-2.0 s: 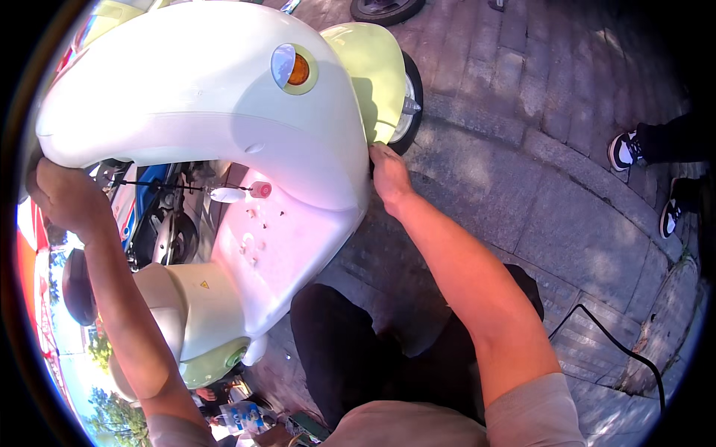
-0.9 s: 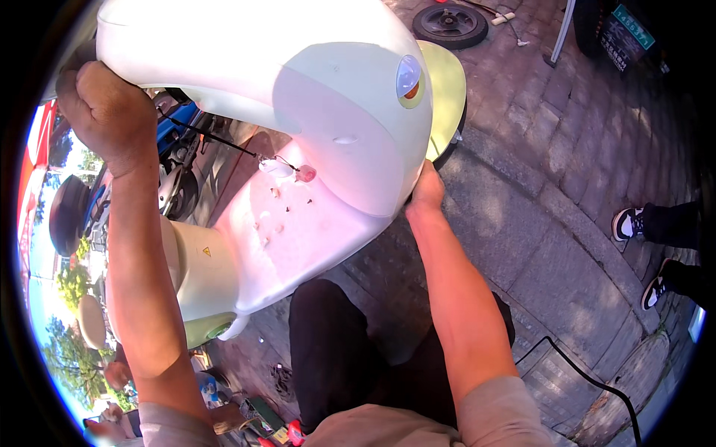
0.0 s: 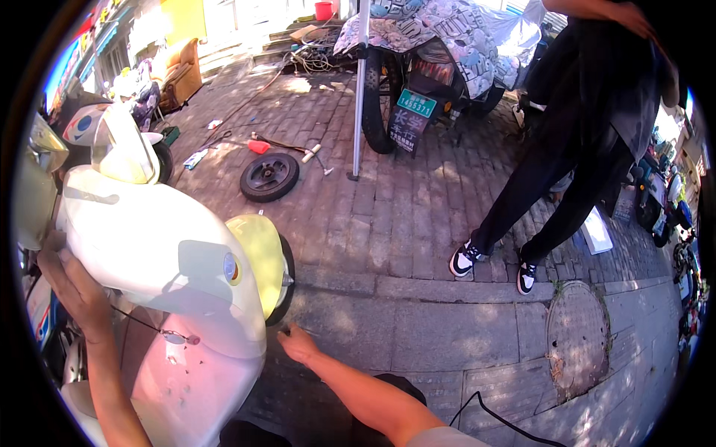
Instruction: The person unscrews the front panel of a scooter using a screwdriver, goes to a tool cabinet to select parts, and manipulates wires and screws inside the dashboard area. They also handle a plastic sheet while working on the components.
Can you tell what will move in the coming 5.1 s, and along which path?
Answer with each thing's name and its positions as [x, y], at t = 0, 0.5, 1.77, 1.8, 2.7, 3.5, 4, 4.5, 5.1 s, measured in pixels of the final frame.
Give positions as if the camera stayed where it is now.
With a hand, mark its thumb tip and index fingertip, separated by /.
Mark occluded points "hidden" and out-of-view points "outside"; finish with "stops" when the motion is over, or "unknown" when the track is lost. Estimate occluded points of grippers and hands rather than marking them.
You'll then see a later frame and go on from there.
left hand: [65, 252]/[56, 232] [245, 429]/[240, 432] unknown
right hand: [277, 333]/[283, 329] [374, 378]/[368, 359] unknown

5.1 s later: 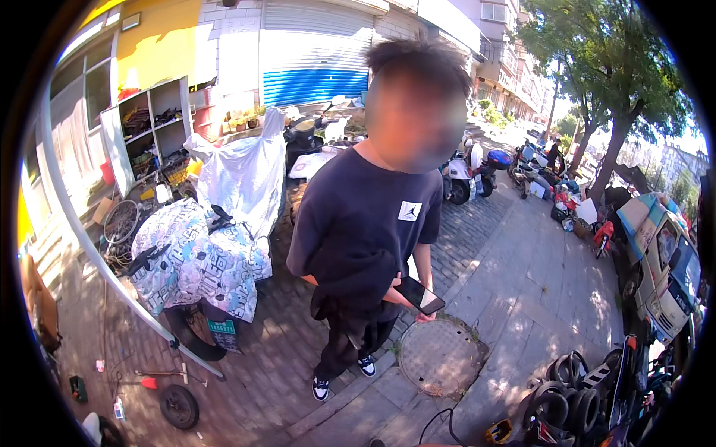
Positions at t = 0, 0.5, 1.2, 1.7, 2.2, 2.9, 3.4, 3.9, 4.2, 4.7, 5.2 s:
right hand: outside outside outside outside outside outside [367, 435]/[363, 431] [285, 424]/[285, 416] [248, 397]/[249, 386] [162, 339]/[158, 314] [163, 318]/[164, 317]

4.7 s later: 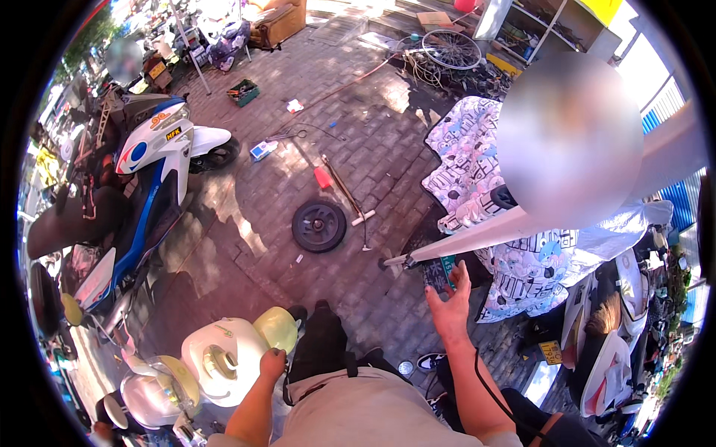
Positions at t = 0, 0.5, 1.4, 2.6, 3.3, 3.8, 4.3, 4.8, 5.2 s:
left hand: [283, 351]/[283, 358] [260, 308]/[260, 315] [273, 167]/[273, 174] [442, 68]/[437, 70] [435, 85]/[432, 87] [432, 82]/[431, 85] [426, 84]/[424, 86] [438, 85]/[436, 88] [427, 82]/[426, 87]
right hand: [431, 289]/[462, 264] [456, 261]/[458, 260] [409, 191]/[415, 201] [257, 132]/[249, 136] [439, 71]/[444, 87] outside [438, 7]/[445, 11] [475, 0]/outside [492, 9]/[504, 8]

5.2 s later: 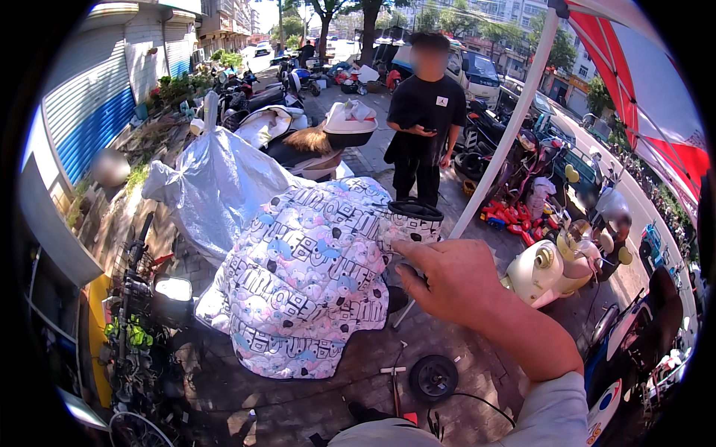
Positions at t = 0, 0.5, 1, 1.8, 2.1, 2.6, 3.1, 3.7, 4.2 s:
left hand: [278, 443]/[280, 440] outside [273, 423]/[269, 415] outside outside outside [143, 441]/[149, 442] unknown
right hand: [413, 268]/[404, 248] [598, 416]/[560, 391] [393, 409]/[393, 399] outside/[303, 442] outside [154, 424]/[149, 414] [94, 354]/[99, 348] [83, 367]/[85, 358] [55, 317]/[55, 311]

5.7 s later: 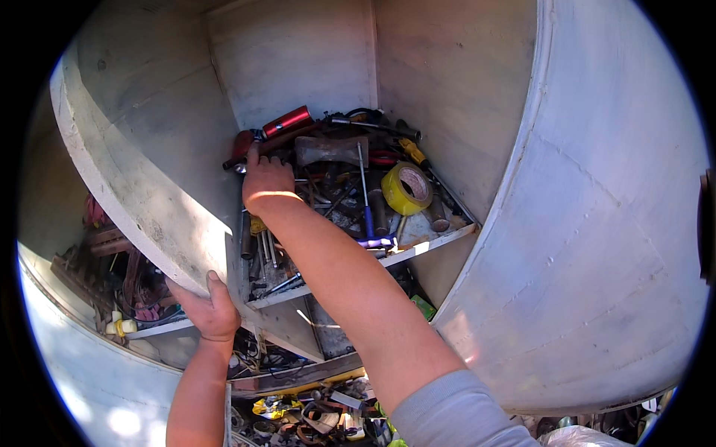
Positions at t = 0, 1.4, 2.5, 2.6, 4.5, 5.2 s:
right hand: [253, 176]/[259, 145] [291, 157]/[298, 147] [336, 178]/[342, 171] [336, 181]/[341, 173] unknown

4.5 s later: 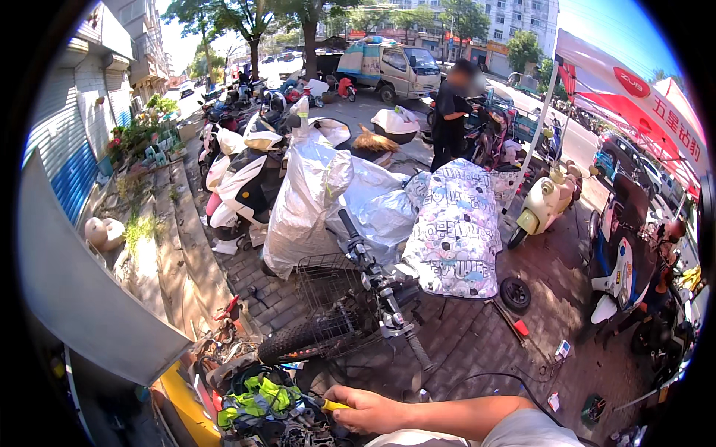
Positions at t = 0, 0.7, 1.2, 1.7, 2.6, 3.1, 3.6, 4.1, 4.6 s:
yellow-handled screwdriver: [328, 403] [624, 280] [594, 336] [671, 278] [627, 215] hidden hidden hidden [519, 158]
right hand: [332, 408]/[323, 407] [630, 274]/[626, 272] [600, 331]/[596, 331] [671, 287]/[667, 290] [629, 216]/[626, 218] [598, 208]/[597, 210] [577, 198]/[578, 200] [539, 176]/[540, 179] [522, 152]/[520, 155]

